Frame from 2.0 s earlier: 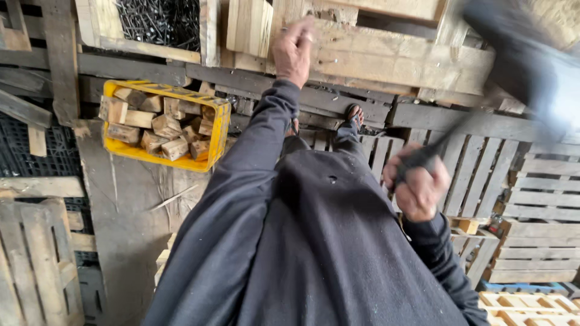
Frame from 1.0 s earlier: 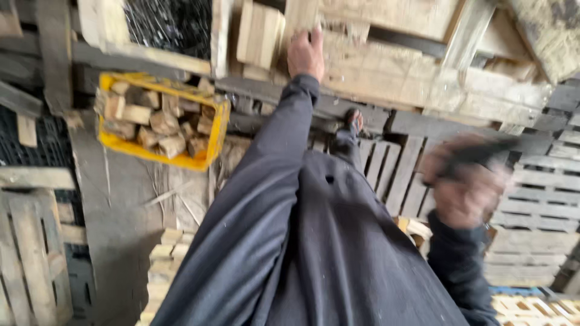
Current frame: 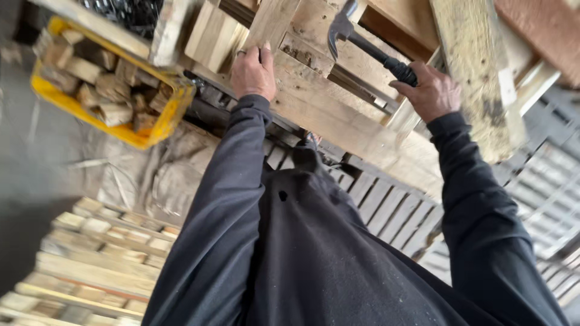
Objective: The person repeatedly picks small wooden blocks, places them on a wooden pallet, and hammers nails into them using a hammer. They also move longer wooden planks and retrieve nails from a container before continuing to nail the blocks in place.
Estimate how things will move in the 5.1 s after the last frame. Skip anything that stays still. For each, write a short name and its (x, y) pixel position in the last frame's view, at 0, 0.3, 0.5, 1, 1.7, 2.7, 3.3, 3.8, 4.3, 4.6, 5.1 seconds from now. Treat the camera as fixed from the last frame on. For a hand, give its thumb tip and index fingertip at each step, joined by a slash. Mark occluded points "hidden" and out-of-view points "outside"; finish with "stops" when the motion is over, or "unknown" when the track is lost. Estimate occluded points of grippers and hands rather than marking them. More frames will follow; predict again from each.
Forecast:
claw hammer with black grip: (370, 49) (362, 61) stops
long wooden plank with attached blocks: (340, 118) (327, 99) (317, 93) (213, 215) outside (52, 317) (107, 286) (97, 304) (94, 303) (91, 306) (77, 302)
left hand: (268, 44)/(261, 52) (260, 6)/(261, 27) (189, 58)/(206, 58) (190, 176)/(203, 174) outside/(123, 290) (84, 288)/(95, 295) (136, 294)/(154, 302) (159, 323)/(161, 295) outside/(161, 300) outside/(164, 301) (75, 263)/(72, 262)
right hand: (392, 87)/(410, 72) (373, 101)/(374, 94) (363, 80)/(379, 77) (238, 124)/(242, 111) (96, 323)/outside (46, 287)/(37, 284) (51, 291)/(43, 277) (44, 293)/(42, 282) (44, 288)/(41, 278) (44, 290)/(36, 283) (54, 269)/(66, 265)

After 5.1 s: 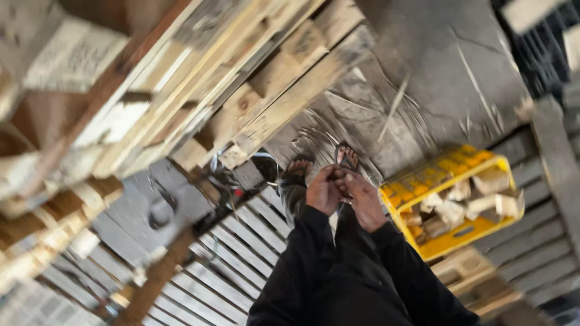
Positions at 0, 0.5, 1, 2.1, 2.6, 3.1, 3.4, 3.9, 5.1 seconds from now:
left hand: (330, 168)/(334, 166) (356, 254)/(364, 254) outside outside outside outside outside outside outside
right hand: (347, 173)/(338, 169) (352, 285)/(363, 265) outside outside outside outside outside outside outside

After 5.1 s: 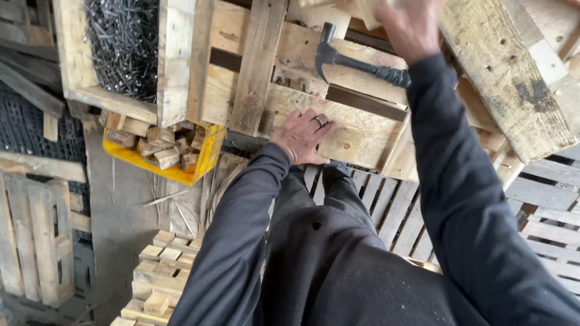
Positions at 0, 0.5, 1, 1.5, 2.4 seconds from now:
pale ridged wooden block: (283, 125) (279, 128) (264, 125) (259, 124) (274, 130)
wooden block with a knot: (343, 145) (339, 146) (321, 144) (318, 144) (373, 157)
pale plain wooden block: (373, 12) (375, 160) (358, 156) (447, 175) (446, 176)
left hand: (326, 164)/(335, 120) (321, 164)/(327, 122) (309, 167)/(318, 117) (301, 169)/(317, 121) (315, 168)/(321, 119)
right hand: (370, 1)/outside (373, 184)/(382, 150) (355, 178)/(367, 142) (444, 195)/(468, 171) (427, 194)/(468, 164)

